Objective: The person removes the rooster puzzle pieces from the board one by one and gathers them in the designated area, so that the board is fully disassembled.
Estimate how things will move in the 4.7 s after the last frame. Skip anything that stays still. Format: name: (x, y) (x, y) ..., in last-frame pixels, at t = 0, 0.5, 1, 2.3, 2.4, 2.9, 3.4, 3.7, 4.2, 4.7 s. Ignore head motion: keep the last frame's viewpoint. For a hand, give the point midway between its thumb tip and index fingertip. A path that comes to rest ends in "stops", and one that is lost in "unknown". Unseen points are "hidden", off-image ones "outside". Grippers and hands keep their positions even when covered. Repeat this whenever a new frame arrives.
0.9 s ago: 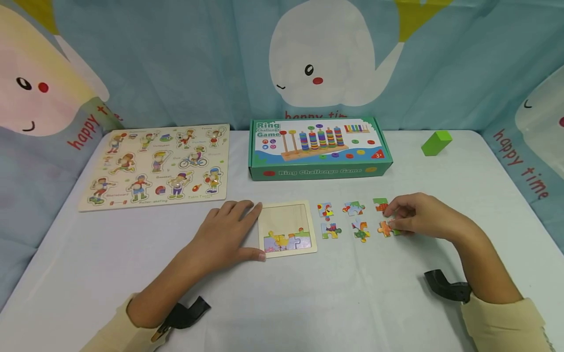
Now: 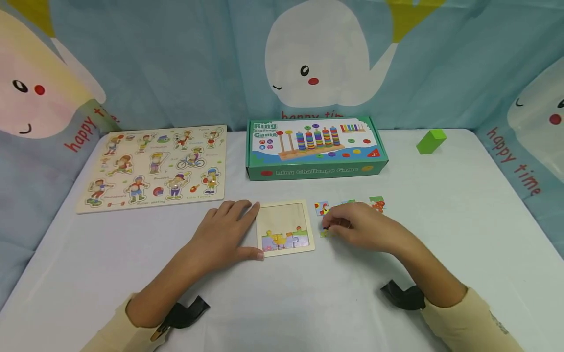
purple corner puzzle piece with pink spot: (269, 242) (269, 242) (270, 242) (293, 241) (304, 244) (334, 257) stops
right hand: (322, 231) (273, 238) (273, 237) (295, 240) (307, 243) (337, 257) (318, 239) (289, 237) stops

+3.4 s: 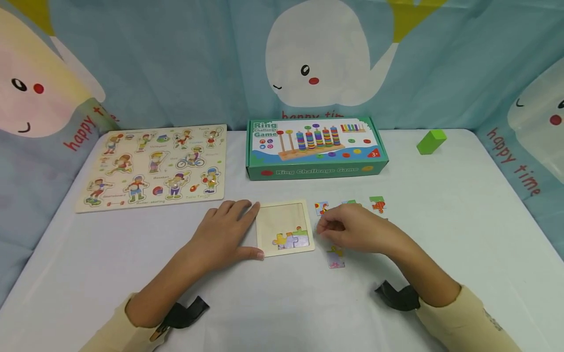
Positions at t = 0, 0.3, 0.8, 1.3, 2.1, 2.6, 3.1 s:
yellow and purple puzzle piece: (284, 241) (284, 241) (283, 241) (284, 240) (319, 246) (360, 255) hidden
right hand: (318, 239) (289, 237) (286, 238) (287, 238) (325, 241) (364, 250) unknown

